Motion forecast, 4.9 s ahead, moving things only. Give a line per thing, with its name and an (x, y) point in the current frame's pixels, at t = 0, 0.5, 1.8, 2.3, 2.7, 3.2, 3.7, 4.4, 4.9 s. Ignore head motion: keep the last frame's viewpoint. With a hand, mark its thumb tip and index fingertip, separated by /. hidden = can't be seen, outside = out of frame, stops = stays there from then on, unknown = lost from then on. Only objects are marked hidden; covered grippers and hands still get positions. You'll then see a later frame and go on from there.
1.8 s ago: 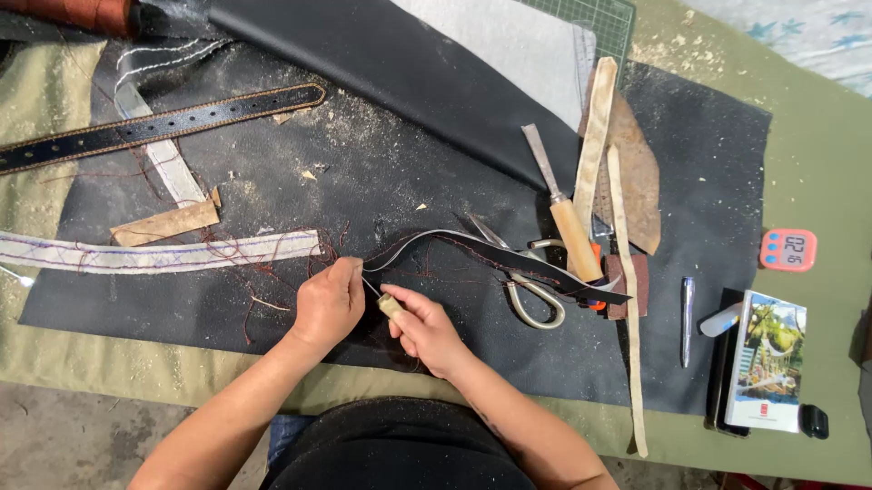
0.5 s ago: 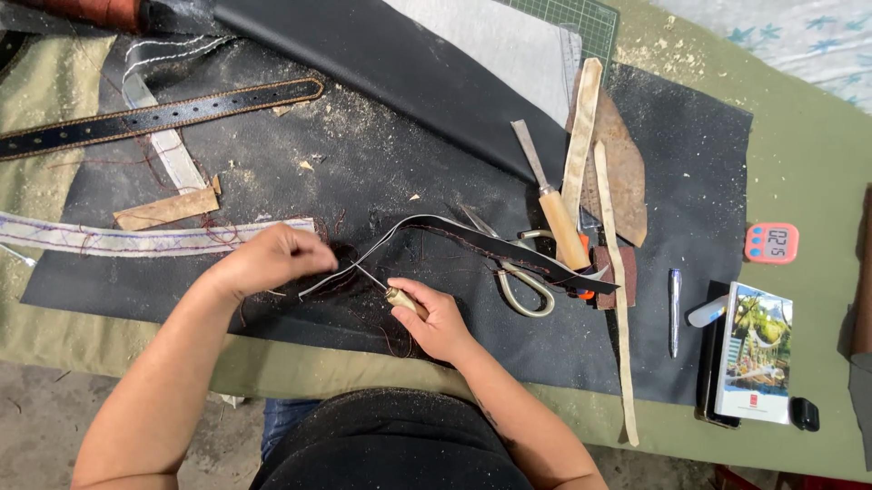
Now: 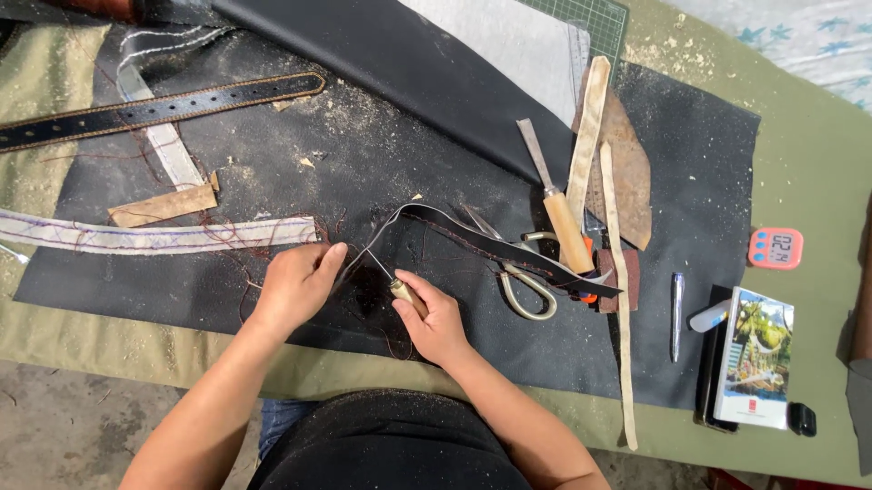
black leather strap: (447, 225) (450, 226) (448, 220) (447, 222) (445, 222) (442, 224) (433, 222) (425, 214) (429, 211)
wooden-handled awl: (401, 290) (394, 288) (403, 261) (398, 262) (398, 267) (398, 267) (398, 268) (403, 265) (402, 262)
left hand: (341, 249)/(338, 267) (356, 247)/(359, 245) (372, 221)/(374, 217) (369, 223)/(373, 221) (361, 221)/(367, 218) (357, 215)/(363, 213) (349, 212)/(358, 213) (371, 224)/(370, 215) (368, 227)/(372, 211)
right hand: (397, 299)/(399, 272) (390, 298)/(390, 269) (403, 268)/(398, 247) (395, 270)/(393, 244) (397, 276)/(392, 249) (399, 277)/(396, 254) (397, 276)/(394, 253) (408, 272)/(403, 253) (403, 272)/(400, 250)

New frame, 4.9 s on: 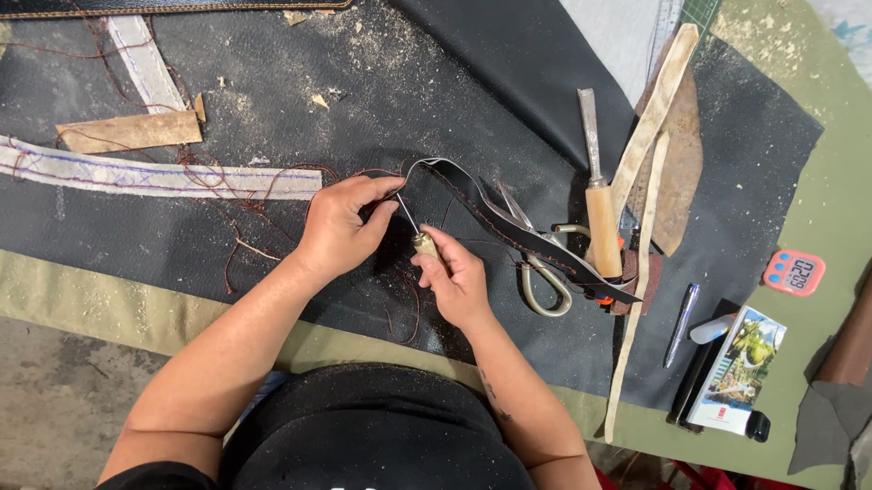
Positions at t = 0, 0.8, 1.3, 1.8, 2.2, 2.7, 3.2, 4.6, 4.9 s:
left hand: (393, 202)/(401, 183) (391, 196)/(399, 184) (398, 212)/(406, 211) (397, 215)/(408, 205) (395, 217)/(390, 191) (384, 198)/(397, 198) (390, 199)/(397, 193) (399, 211)/(402, 207) (397, 220)/(399, 210)
right hand: (424, 256)/(422, 228) (413, 253)/(417, 225) (428, 262)/(411, 245) (418, 265)/(413, 239) (420, 268)/(417, 240) (419, 261)/(420, 238) (416, 261)/(420, 239) (419, 264)/(430, 238) (418, 266)/(429, 239)

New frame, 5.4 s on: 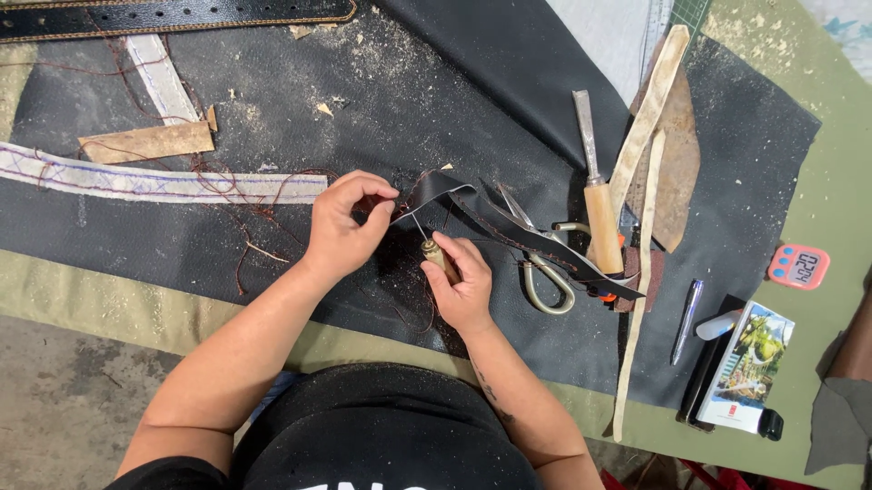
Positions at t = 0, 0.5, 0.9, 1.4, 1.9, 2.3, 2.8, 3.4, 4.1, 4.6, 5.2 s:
left hand: (390, 200)/(397, 196) (408, 211)/(407, 204) (405, 209)/(406, 198) (406, 211)/(411, 195) (405, 209)/(409, 192) (405, 209)/(409, 191) (403, 213)/(412, 198) (406, 220)/(410, 205) (393, 200)/(401, 191) stops
right hand: (427, 262)/(436, 236) (427, 259)/(436, 233) (424, 255)/(435, 231) (422, 257)/(433, 233) (432, 254)/(435, 227) (431, 256)/(434, 230) (431, 258)/(433, 233) (433, 263)/(435, 238) (422, 264)/(421, 238) (422, 262)/(408, 229) (431, 266)/(411, 236)

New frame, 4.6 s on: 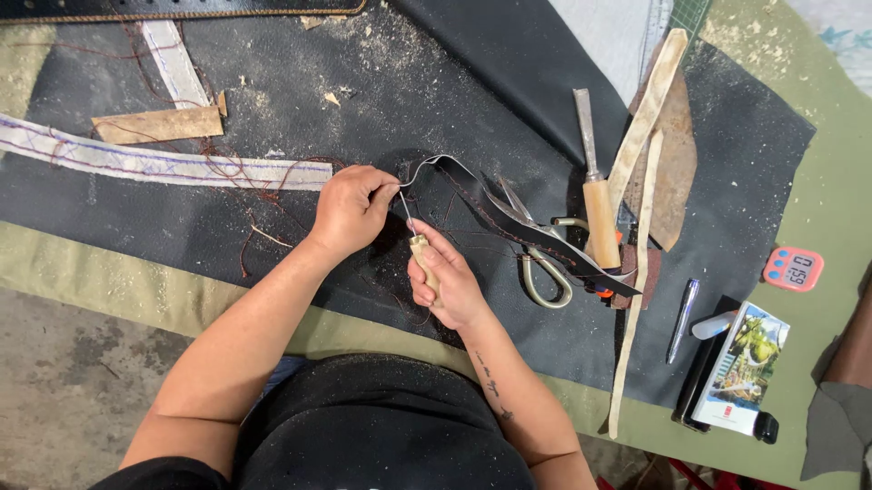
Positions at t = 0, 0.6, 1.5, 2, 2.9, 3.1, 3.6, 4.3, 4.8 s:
black leather strap: (474, 192) (477, 194) (456, 184) (471, 173) (469, 165) stops
wooden-handled awl: (420, 248) (423, 252) (417, 278) (459, 264) (448, 264) (443, 265) (437, 267) (463, 257) (481, 272)
reddish-brown stitching thread: hidden hidden (382, 197) (431, 215) (417, 211) (417, 215) (411, 214) (423, 210) (418, 208)
left hand: (394, 183)/(397, 186) (396, 189)/(400, 192) (362, 163)/(370, 170) (384, 183)/(392, 178) (408, 219)/(408, 201) (415, 220)/(408, 212) (414, 210)/(408, 206) (411, 213)/(410, 211) (397, 202)/(408, 199)
right hand: (424, 251)/(411, 220) (433, 254)/(413, 226) (425, 278)/(404, 251) (453, 272)/(458, 240) (440, 272)/(447, 239) (435, 275)/(440, 239) (430, 278)/(435, 244) (458, 262)/(462, 230) (477, 277)/(471, 248)

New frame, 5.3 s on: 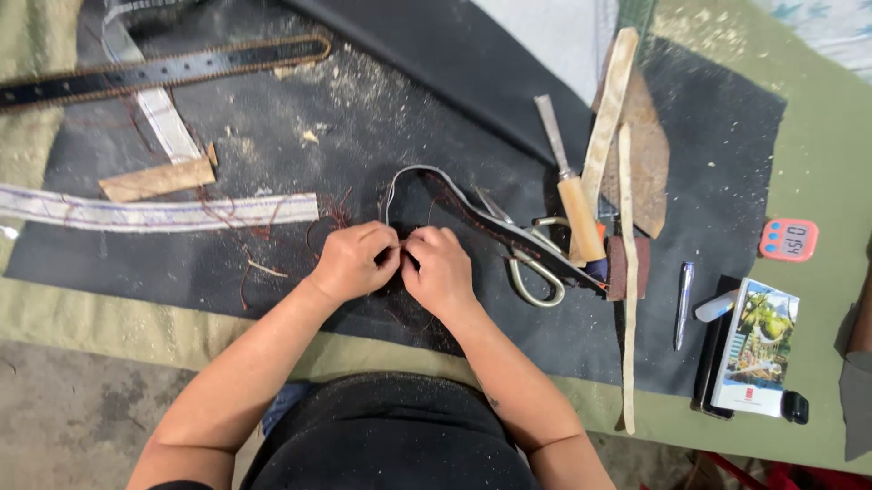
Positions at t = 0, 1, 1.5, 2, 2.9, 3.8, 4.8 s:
wooden-handled awl: (454, 283) (441, 304) stops
left hand: (393, 247)/(392, 251) (396, 253)/(414, 236) (400, 242)/(404, 238) (396, 240)/(391, 232) (394, 254)/(390, 259) (369, 251)/(366, 260) (400, 259)/(399, 256)
right hand: (405, 259)/(404, 251) (407, 244)/(401, 245) (412, 240)/(407, 242) (419, 238)/(413, 238) (417, 236)/(412, 236) (419, 237)/(413, 236) (402, 258)/(400, 250)

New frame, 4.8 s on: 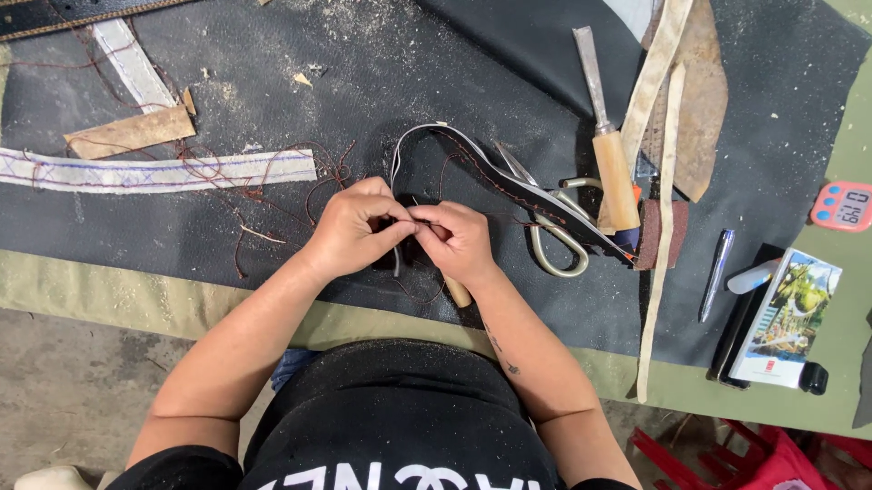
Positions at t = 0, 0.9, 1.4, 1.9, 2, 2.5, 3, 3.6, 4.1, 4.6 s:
black leather strap: (466, 148) (457, 146) (456, 148) (446, 145) (450, 146) (460, 145) (460, 142) (470, 148) (458, 133) (458, 131)
reddish-brown stitching thread: (416, 222) (463, 203) (398, 204) (456, 215) (463, 213) (398, 207) (411, 204) (419, 212) (395, 177) (364, 159)
left hand: (409, 225)/(409, 222) (367, 183)/(369, 184) (393, 198)/(396, 201) (384, 192)/(388, 196) (384, 194)/(388, 196) (357, 187)/(376, 179) (367, 190)/(371, 195) (405, 213)/(404, 210) (345, 161)/(358, 171) (250, 125)/(261, 130)
right hand: (412, 224)/(409, 216) (581, 238)/(576, 218) (379, 219)/(388, 198) (745, 325)/(739, 278) (820, 308)/(799, 303) (454, 220)/(453, 194) (436, 198)/(432, 202) (434, 202)/(435, 205) (472, 187)/(466, 199) (478, 184)/(475, 201)

